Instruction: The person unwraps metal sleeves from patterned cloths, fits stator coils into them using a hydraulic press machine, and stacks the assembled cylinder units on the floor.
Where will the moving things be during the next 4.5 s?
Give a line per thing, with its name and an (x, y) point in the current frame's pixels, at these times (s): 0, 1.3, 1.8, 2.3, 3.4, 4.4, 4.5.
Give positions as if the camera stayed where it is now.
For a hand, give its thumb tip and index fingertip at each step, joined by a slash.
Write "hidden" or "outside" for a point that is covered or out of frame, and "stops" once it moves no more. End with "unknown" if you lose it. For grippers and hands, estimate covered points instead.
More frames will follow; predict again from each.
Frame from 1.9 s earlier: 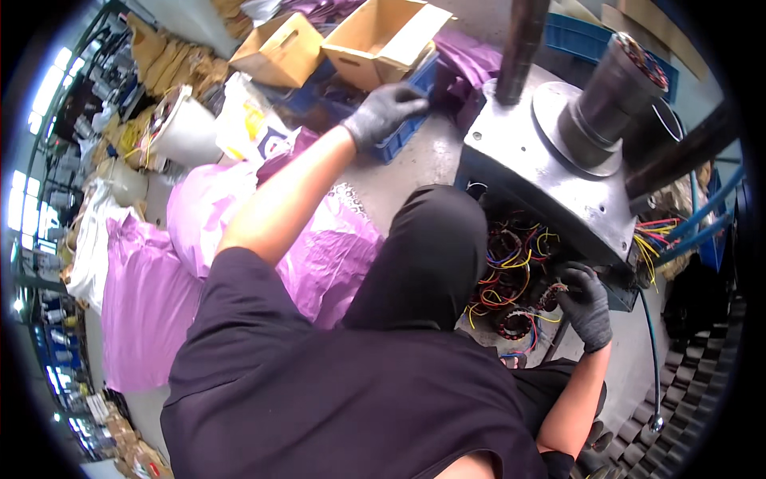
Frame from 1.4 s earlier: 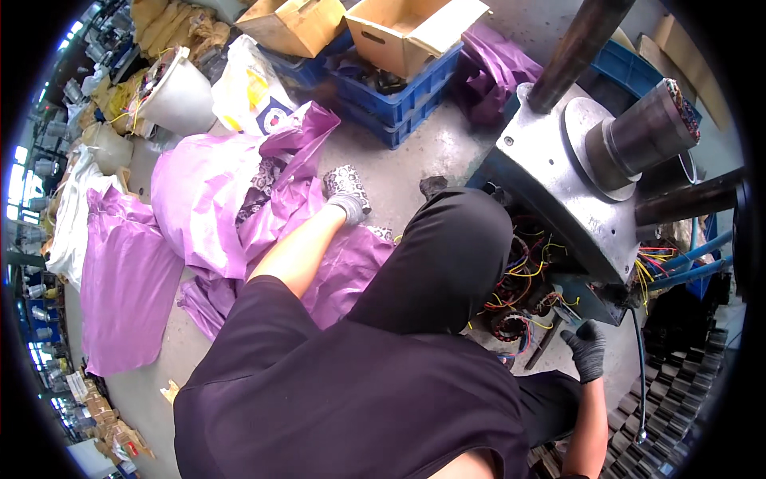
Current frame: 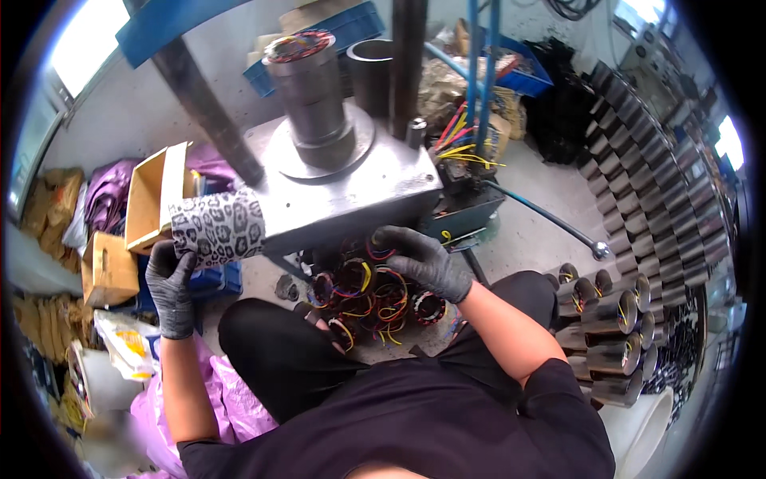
shiny steel sleeve: (218, 228) (413, 225) (428, 212) (486, 226) (209, 272) hidden hidden
leopard-print cloth: (218, 228) (406, 224) (439, 217) (436, 221) (207, 273) (227, 282) (224, 285)
left hand: (194, 258)/(187, 252) (374, 277)/(390, 231) (396, 248)/(382, 226) (349, 203)/(341, 184) (193, 278)/(193, 266) (217, 299)/(202, 277) (217, 302)/(202, 277)
right hand: (389, 265)/(382, 232) (449, 204)/(433, 204) (482, 204)/(463, 193) (476, 194)/(448, 183) (412, 238)/(398, 237) (292, 228)/(291, 208) (231, 261)/(225, 241)

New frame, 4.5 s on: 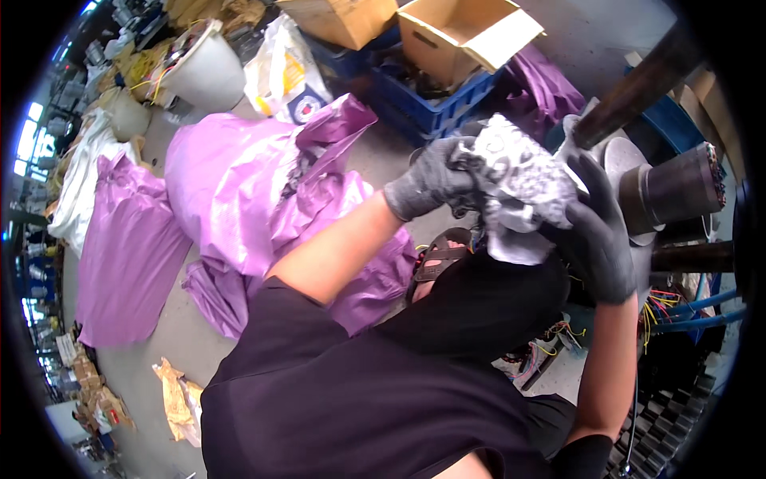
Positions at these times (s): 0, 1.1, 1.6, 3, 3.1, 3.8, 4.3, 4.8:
shiny steel sleeve: hidden (436, 166) (436, 166) (508, 102) (574, 99) (724, 154) hidden hidden
blue press lever with chrome ball knob: (634, 413) (634, 413) (634, 413) (667, 386) (667, 381) (663, 388) (662, 386) (660, 403)
left hand: (488, 182)/(490, 139) (240, 158)/(241, 156) (261, 170)/(258, 168) (447, 101)/(438, 102) (501, 94)/(488, 90) (687, 104)/(670, 85) unknown
right hand: (573, 204)/(568, 171) (443, 157)/(442, 149) (503, 141)/(500, 126) unknown

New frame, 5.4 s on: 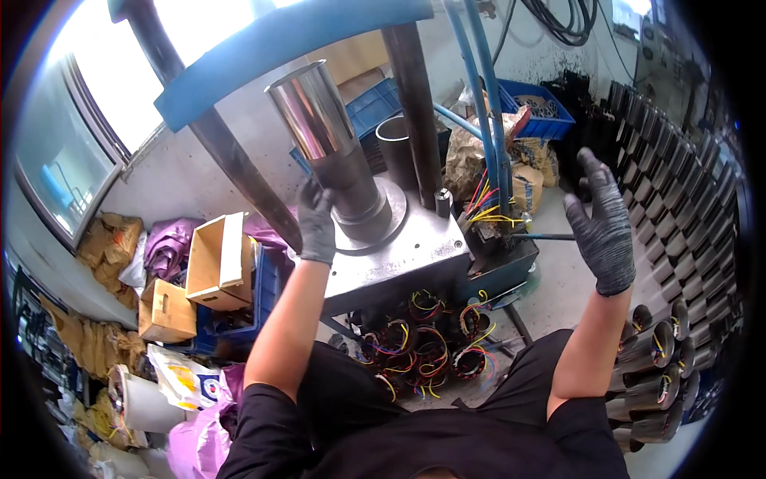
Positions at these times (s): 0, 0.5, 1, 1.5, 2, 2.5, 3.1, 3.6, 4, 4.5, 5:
blue press lever with chrome ball knob: (558, 237) (551, 269) (548, 282) (547, 285) (539, 275) (538, 226) (544, 282) (541, 280) (543, 279) (544, 279) (537, 272)
left hand: (334, 190)/(315, 175) (366, 211)/(342, 193) (365, 215)/(342, 194) stops
right hand: (575, 200)/(583, 160) (573, 325)/(570, 309) (559, 344)/(573, 341) (562, 340)/(573, 338) (570, 323)/(570, 313) (568, 170)/(563, 155) (561, 340)/(571, 337) (564, 336)/(572, 330) (563, 334)/(576, 336) (564, 336)/(576, 335) (571, 323)/(567, 309)

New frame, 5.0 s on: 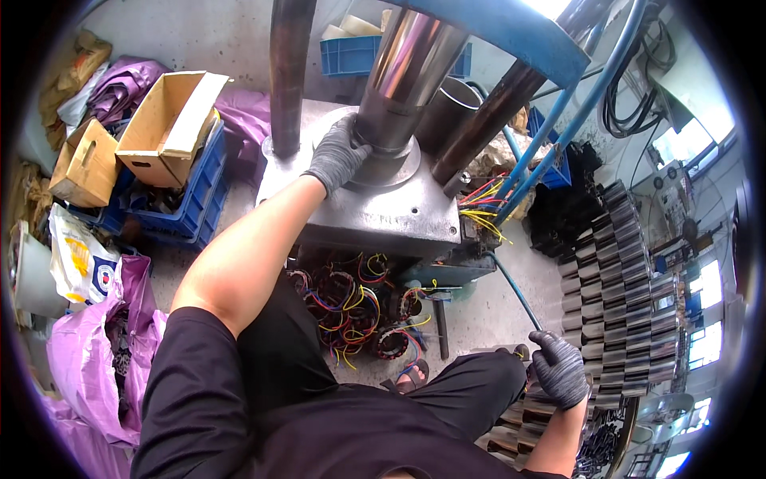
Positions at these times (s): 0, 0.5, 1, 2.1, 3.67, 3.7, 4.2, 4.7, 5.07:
right hand: (534, 354)/(533, 340) (527, 362)/(525, 353) (529, 359)/(527, 349) (534, 355)/(530, 345) (532, 360)/(528, 350) (533, 359)/(528, 348) (534, 357)/(530, 346) (533, 360)/(528, 350) (539, 352)/(533, 339)

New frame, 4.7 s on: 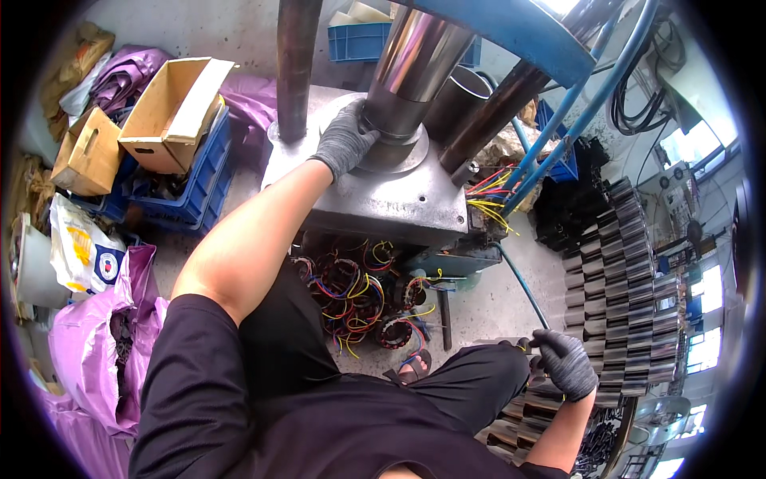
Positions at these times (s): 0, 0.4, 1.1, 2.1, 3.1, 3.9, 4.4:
shiny steel sleeve: (420, 56) (420, 56) (420, 56) (420, 56) (420, 56) (486, 105) (440, 235)
dark steel cylindrical press mandrel: (390, 133) (386, 133) (362, 128) (360, 124) (388, 130) (390, 147) (391, 157)
blue press lever with chrome ball knob: (527, 291) (524, 286) (570, 251) (563, 229) (538, 286) stops
left hand: (374, 130)/(369, 102) (372, 131)/(366, 102) (343, 122)/(340, 99) (339, 122)/(336, 98) (397, 121)/(387, 118) (396, 114)/(423, 127) (369, 143)/(366, 145)
right hand: (537, 354)/(532, 344) (543, 346)/(538, 333) (622, 210)/(633, 196) (615, 180)/(612, 185) (490, 143)/(502, 98) (440, 145)/(434, 131) (436, 259)/(439, 229)

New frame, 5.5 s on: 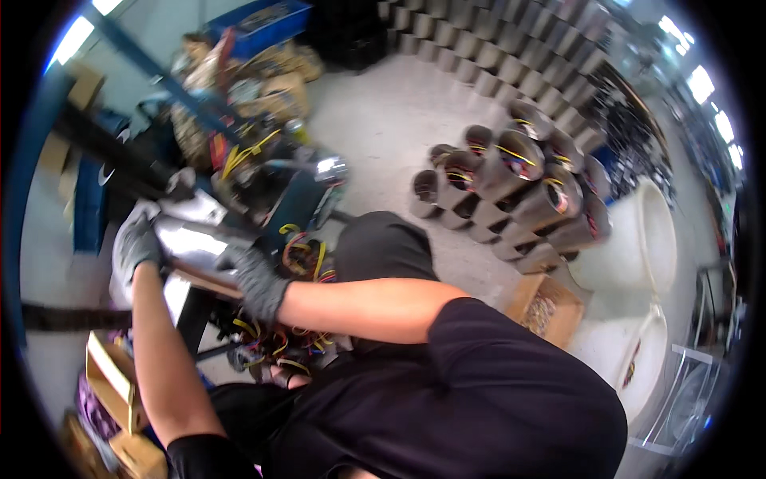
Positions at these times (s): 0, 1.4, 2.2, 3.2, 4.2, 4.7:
shiny steel sleeve: (215, 263) (242, 278) (348, 125) (395, 194) (404, 152) (404, 143)
stator coil with coloured wires: hidden hidden hidden (396, 187) (405, 146) (405, 142)
dark steel cylindrical press mandrel: (165, 237) (191, 233) (182, 252) (185, 258) (176, 275) (195, 254)
left hand: (145, 207)/(147, 217) (155, 217)/(155, 215) (132, 229)/(133, 235) (134, 233)/(141, 235) (128, 242)/(138, 241) (145, 242)/(142, 231)
right hand: (225, 266)/(218, 267) (267, 267)/(258, 264) (373, 112)/(359, 103) (376, 199)/(380, 196) (399, 154)/(402, 152) (353, 174)/(352, 169)

